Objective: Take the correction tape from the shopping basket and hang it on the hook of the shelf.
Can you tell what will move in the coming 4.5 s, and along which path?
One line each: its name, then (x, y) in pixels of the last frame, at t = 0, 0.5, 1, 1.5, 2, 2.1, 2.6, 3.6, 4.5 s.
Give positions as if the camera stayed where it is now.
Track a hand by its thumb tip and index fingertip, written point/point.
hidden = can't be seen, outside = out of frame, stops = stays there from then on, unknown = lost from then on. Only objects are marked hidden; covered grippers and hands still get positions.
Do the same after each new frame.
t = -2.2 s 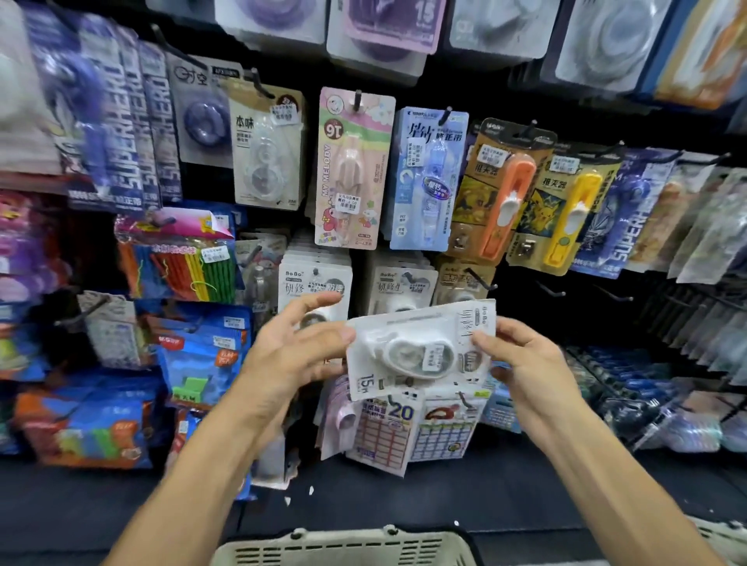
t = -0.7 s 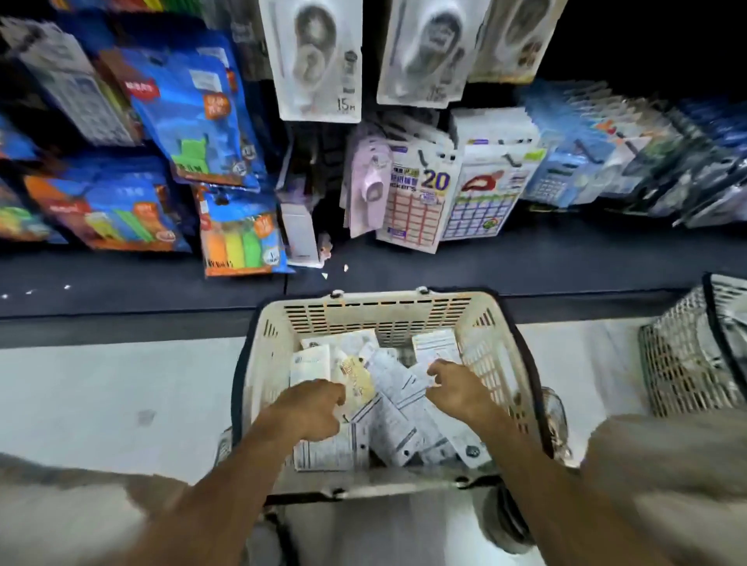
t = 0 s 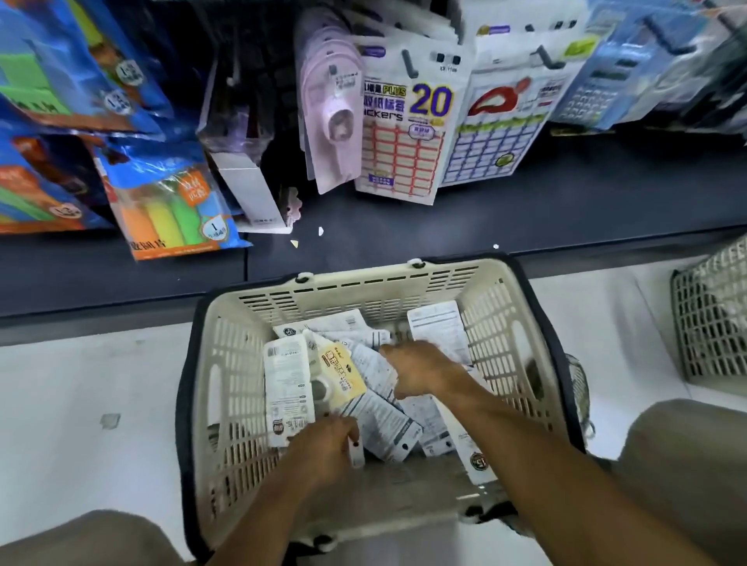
small white correction tape pack: hidden hidden hidden hidden (335, 435) (323, 432) (292, 412) (354, 417) (354, 411)
left hand: (341, 447)/(355, 434) (333, 447)/(334, 455) (300, 430)/(310, 437) (340, 465)/(348, 449) (360, 427)/(350, 396) (338, 431)/(331, 412) (308, 404)/(299, 393) (334, 365)/(358, 359) (403, 367)/(394, 367)
right hand: (393, 401)/(384, 355) (338, 483)/(344, 421) (351, 474)/(347, 408) (406, 450)/(401, 435) (375, 405)/(358, 395) (393, 384)/(395, 367) (338, 456)/(347, 417) (378, 426)/(387, 370) (373, 468)/(392, 366)

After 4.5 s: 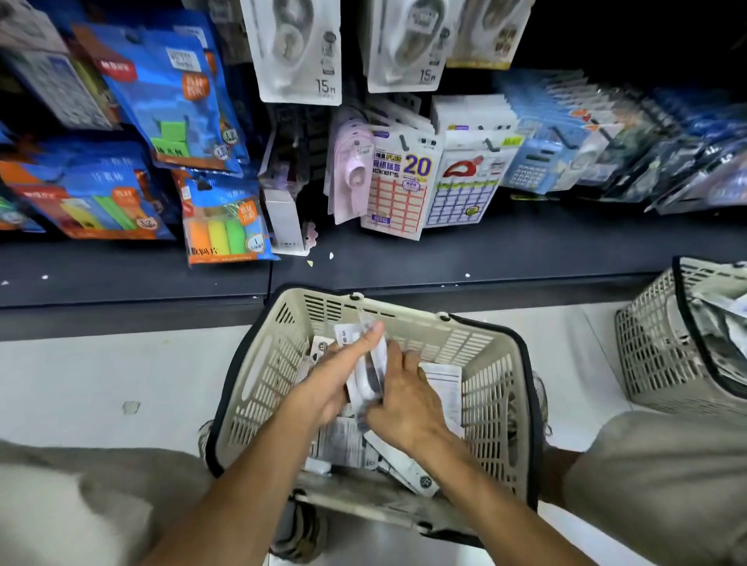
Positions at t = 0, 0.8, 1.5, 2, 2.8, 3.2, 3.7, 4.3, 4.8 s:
small white correction tape pack: hidden hidden hidden (417, 278) outside outside outside outside outside
small white correction tape pack: hidden (287, 307) (280, 315) (318, 287) outside outside outside outside outside
small white correction tape pack: hidden hidden hidden hidden (487, 148) (521, 117) (510, 92) (486, 53) (489, 43)
small white correction tape pack: (354, 368) (262, 331) (258, 335) (313, 302) (499, 190) (520, 159) (519, 135) (480, 146) (488, 137)
left hand: (391, 327)/(384, 345) (303, 344)/(282, 320) (303, 344)/(281, 326) (335, 290)/(304, 255) (554, 98)/(540, 47) (605, 88)/(565, 13) (575, 41)/outside (520, 19)/outside (521, 8)/outside
right hand: (365, 415)/(383, 343) (282, 379)/(300, 417) (337, 447)/(338, 415) (418, 310)/(425, 275) (641, 106)/outside outside/(615, 14) (674, 0)/(697, 16) outside/(633, 10) outside/(672, 5)

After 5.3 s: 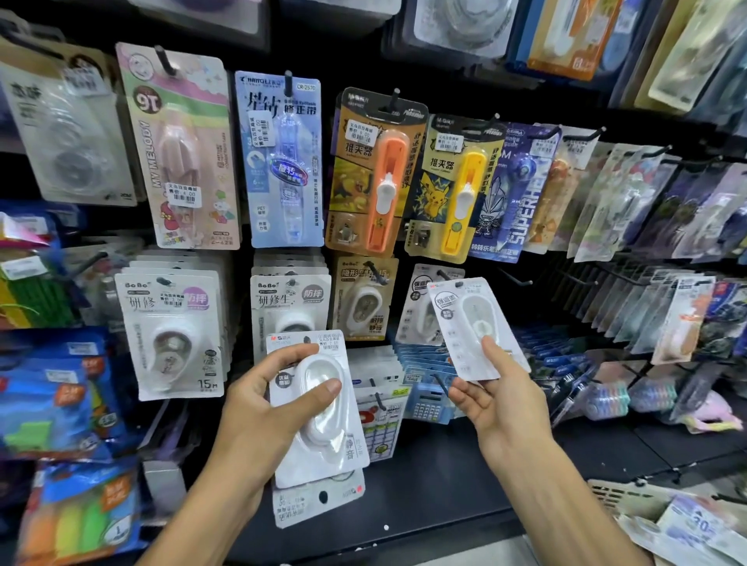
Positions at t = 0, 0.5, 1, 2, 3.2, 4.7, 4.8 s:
small white correction tape pack: (476, 327) (416, 306) (416, 306) (416, 306) hidden hidden hidden
small white correction tape pack: (317, 406) (364, 364) (468, 350) (452, 314) (452, 314) hidden hidden
small white correction tape pack: (319, 496) (318, 447) (296, 405) (315, 415) (474, 322) hidden hidden
left hand: (341, 391)/(317, 339) (329, 384)/(306, 334) (305, 368)/(292, 349) (344, 389)/(336, 364) (318, 398)/(317, 349) outside outside
right hand: (468, 344)/(466, 356) (369, 385)/(374, 371) (483, 346)/(494, 340) (448, 342)/(467, 320) (493, 330)/(483, 323) outside outside

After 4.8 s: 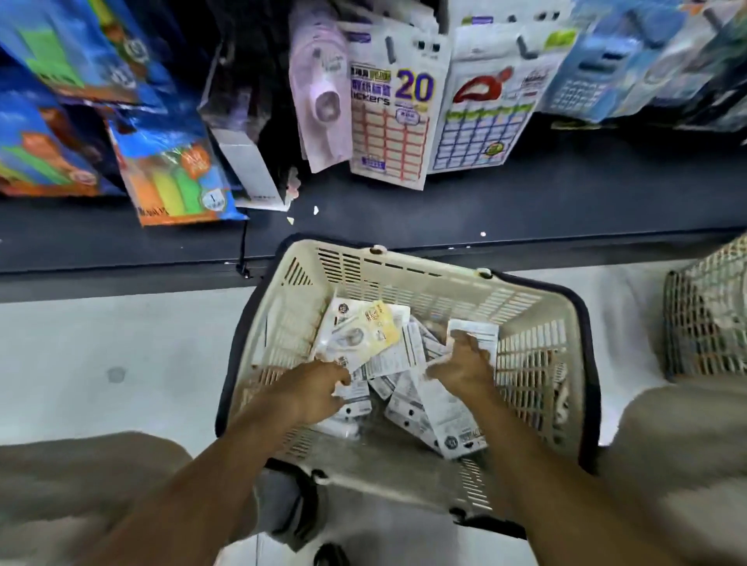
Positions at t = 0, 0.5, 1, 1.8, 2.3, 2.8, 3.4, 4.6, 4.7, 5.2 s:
small white correction tape pack: hidden hidden hidden (402, 308) (491, 300) outside outside hidden hidden hidden
yellow correction tape pack: (360, 336) (360, 336) (348, 335) (371, 305) (397, 282) outside outside outside outside outside
small white correction tape pack: hidden hidden hidden hidden hidden (461, 195) (475, 26) outside outside outside
left hand: (344, 402)/(349, 384) (385, 411)/(382, 382) (348, 384)/(354, 373) (376, 276)/(415, 312) (442, 289)/(457, 272) outside outside outside outside unknown
right hand: (423, 372)/(447, 336) (406, 369)/(433, 327) (367, 352)/(398, 340) (423, 342)/(418, 297) (479, 352)/(465, 302) unknown

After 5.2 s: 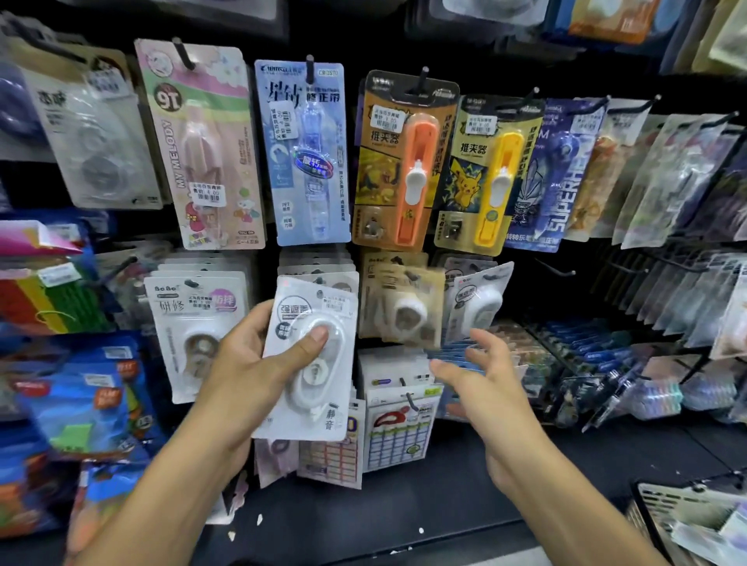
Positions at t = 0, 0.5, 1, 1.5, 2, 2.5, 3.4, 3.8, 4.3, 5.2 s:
small white correction tape pack: (308, 358) (490, 323) (496, 319) (473, 306) stops
yellow correction tape pack: hidden hidden hidden hidden hidden hidden outside (492, 328) (364, 413) (429, 331)
yellow correction tape pack: outside outside outside outside outside outside outside (290, 526) (313, 481) (325, 440)
white 15m correction tape pack: hidden hidden hidden outside outside outside (311, 470) (280, 402) (252, 367) (277, 326)
left hand: (330, 341)/(321, 314) (336, 354)/(331, 316) (332, 364)/(332, 333) outside/(325, 559) outside outside (333, 540)/(324, 491) (304, 434)/(301, 421) (310, 405)/(317, 380) (322, 395)/(301, 361)
right hand: (412, 360)/(433, 336) (521, 342)/(512, 347) (531, 353)/(545, 332) (402, 523)/(395, 517) outside outside (426, 435)/(431, 421) (500, 390)/(510, 395) (421, 461)/(404, 399) (432, 377)/(453, 335)

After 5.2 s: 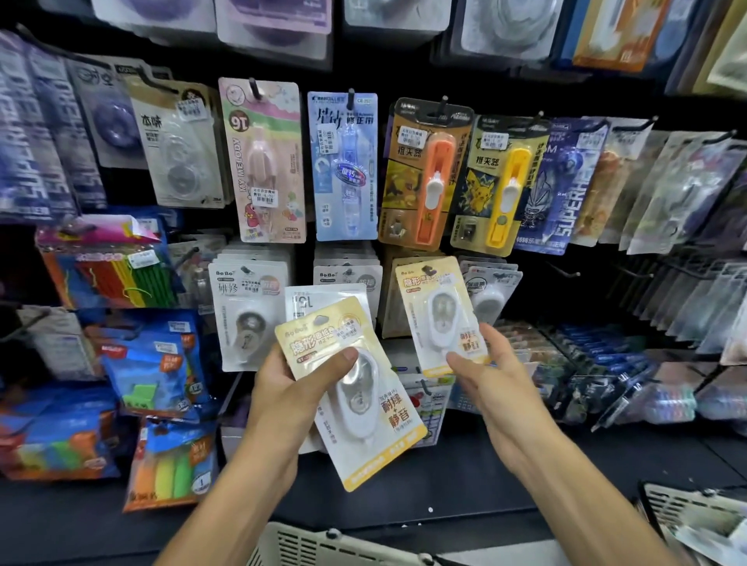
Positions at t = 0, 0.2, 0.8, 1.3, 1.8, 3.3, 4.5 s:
yellow correction tape pack: (440, 315) (415, 300) hidden hidden hidden hidden hidden
yellow correction tape pack: (353, 391) (358, 389) (441, 324) (421, 306) (421, 306) hidden hidden
white 15m correction tape pack: (321, 299) (322, 302) (327, 350) (399, 381) (354, 327) hidden hidden
left hand: (351, 359)/(333, 335) (366, 361)/(337, 334) (334, 344)/(323, 317) (387, 419)/(390, 364) (305, 327)/(297, 291) outside outside
right hand: (442, 356)/(463, 323) (384, 398)/(388, 379) (464, 346)/(455, 353) (397, 385)/(387, 344) (383, 335)/(373, 343) outside outside

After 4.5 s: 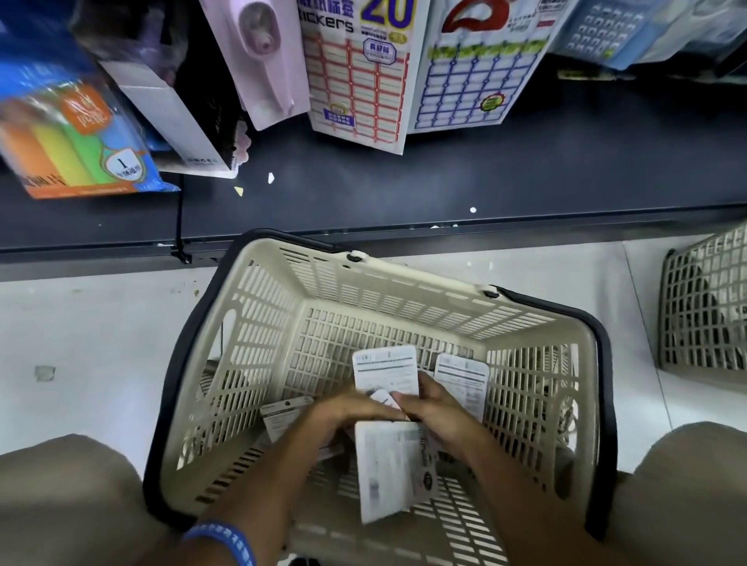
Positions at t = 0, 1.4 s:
bunch of white correction tape packs: (392, 438) (411, 407)
left hand: (396, 423)/(395, 395) (383, 363)/(373, 352)
right hand: (391, 396)/(389, 378) (468, 393)/(471, 371)

